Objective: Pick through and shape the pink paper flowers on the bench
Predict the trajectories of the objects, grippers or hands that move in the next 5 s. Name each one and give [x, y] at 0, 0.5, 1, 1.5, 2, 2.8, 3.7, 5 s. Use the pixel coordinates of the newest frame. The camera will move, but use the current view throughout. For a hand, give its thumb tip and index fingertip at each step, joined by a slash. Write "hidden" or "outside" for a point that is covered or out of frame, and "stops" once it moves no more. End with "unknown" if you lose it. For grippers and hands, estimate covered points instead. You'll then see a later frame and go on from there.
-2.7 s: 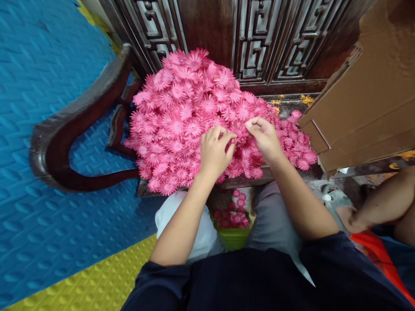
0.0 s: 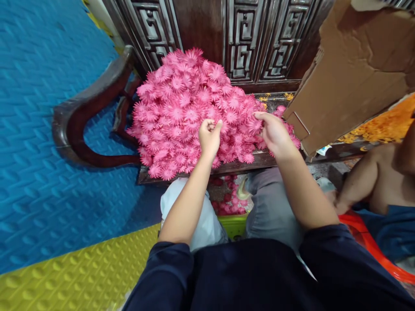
pink paper flower: hidden [251, 129] [229, 119] [226, 119] [225, 122] [231, 123] [229, 120] [228, 120]
left hand: [220, 121]/[215, 125] [215, 117]/[214, 120] [223, 112]/[219, 118] [220, 116]/[217, 120] [224, 122]/[223, 124] [233, 122]/[230, 125] [229, 120]/[229, 123] [225, 116]/[227, 118]
right hand: [255, 116]/[255, 116] [247, 126]/[248, 126] unknown

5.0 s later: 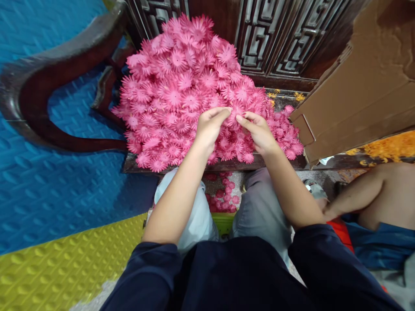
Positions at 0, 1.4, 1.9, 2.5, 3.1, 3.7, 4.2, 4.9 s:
pink paper flower: [234, 115] [237, 114] [233, 115] [236, 114] [236, 117] [237, 116] [235, 115] [212, 101]
left hand: [231, 110]/[234, 112] [233, 118]/[234, 121] [229, 112]/[228, 119] [234, 118]/[233, 116] [235, 118]/[234, 119] [234, 117]/[236, 117] [233, 115]/[236, 117] [211, 94]/[210, 102]

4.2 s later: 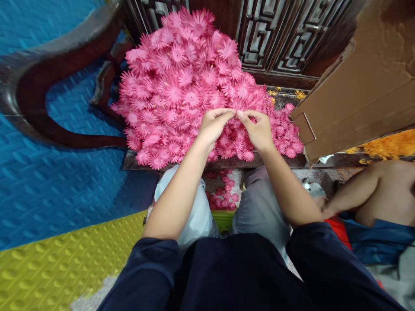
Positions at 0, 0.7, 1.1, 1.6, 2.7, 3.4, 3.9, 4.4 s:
pink paper flower: [236, 112] [213, 98] hidden hidden hidden hidden hidden hidden
stack of pink paper flowers: hidden hidden [254, 111] [247, 97] [251, 101] [233, 110] stops
left hand: [234, 112]/[237, 114] [212, 90]/[211, 99] [146, 89]/[152, 90] [200, 86]/[202, 90] [234, 111]/[236, 114] [228, 108]/[227, 112] [229, 109]/[230, 113] [229, 107]/[230, 110]
right hand: [235, 112]/[234, 119] [236, 114]/[233, 121] [251, 110]/[246, 116] [249, 91]/[244, 94] [256, 93]/[245, 93] [235, 103]/[232, 109] [238, 104]/[233, 107] [234, 109]/[236, 109]

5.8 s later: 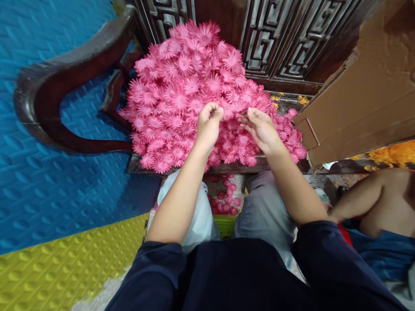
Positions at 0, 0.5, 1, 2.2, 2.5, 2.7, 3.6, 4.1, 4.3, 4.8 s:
stack of pink paper flowers: [244, 113] [244, 113] [239, 116] [258, 115] [241, 115] [240, 116] [238, 118] [240, 117] [239, 117] [243, 117]
left hand: [224, 106]/[222, 115] [204, 104]/[200, 102] [237, 114]/[237, 116] [208, 96]/[206, 101] [227, 110]/[225, 110] [240, 117]/[238, 119] [235, 118]/[234, 121] stops
right hand: [245, 111]/[243, 115] [246, 110]/[245, 110] [240, 116]/[238, 115] [257, 108]/[252, 110] [243, 113]/[241, 112] [241, 116]/[239, 114] [238, 117]/[236, 117] [240, 118]/[239, 117] [240, 118]/[237, 118] [243, 113]/[239, 118]

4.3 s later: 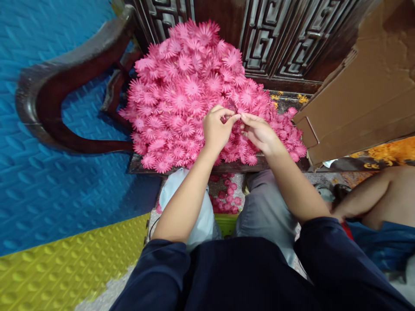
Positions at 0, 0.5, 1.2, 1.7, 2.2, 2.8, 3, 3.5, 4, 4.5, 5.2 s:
stack of pink paper flowers: [239, 116] [243, 115] [244, 112] [240, 114] [240, 114] [249, 113] [244, 112] [240, 115] [248, 114] [246, 113] [240, 115]
left hand: [237, 115]/[236, 118] [237, 114]/[236, 117] [235, 108]/[229, 108] [238, 114]/[236, 117] [238, 112]/[236, 115] [213, 96]/[204, 95] [235, 109]/[231, 109] [238, 114]/[236, 117] [237, 111]/[235, 117] [235, 109]/[230, 110] [238, 117]/[236, 119]
right hand: [240, 116]/[238, 117] [243, 111]/[240, 116] [248, 108]/[244, 109] [240, 113]/[237, 113] [240, 113]/[237, 115] [252, 107]/[248, 111] [246, 109]/[241, 111] [241, 113]/[238, 116] [253, 104]/[247, 113] [248, 106]/[243, 112] [240, 112]/[237, 117]

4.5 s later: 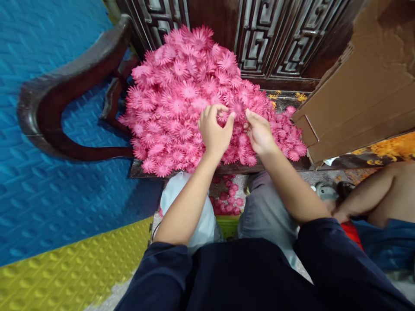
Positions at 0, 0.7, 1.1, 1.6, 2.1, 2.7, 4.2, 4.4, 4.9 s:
stack of pink paper flowers: [243, 115] [237, 117] [236, 116] [236, 117] [237, 116] [232, 115] [236, 116] [234, 116] [238, 110]
left hand: [231, 111]/[226, 112] [234, 119]/[233, 121] [235, 116]/[234, 120] [237, 116]/[233, 122] [235, 116]/[233, 118] [232, 115]/[232, 120] [235, 117]/[235, 117] [233, 116]/[233, 117] [209, 103]/[209, 109]
right hand: [244, 108]/[240, 113] [236, 114]/[234, 119] [237, 113]/[234, 115] [236, 113]/[233, 119] [238, 113]/[234, 116] [234, 116]/[234, 116] [236, 117]/[237, 118] [236, 117]/[236, 119] [247, 108]/[243, 114]

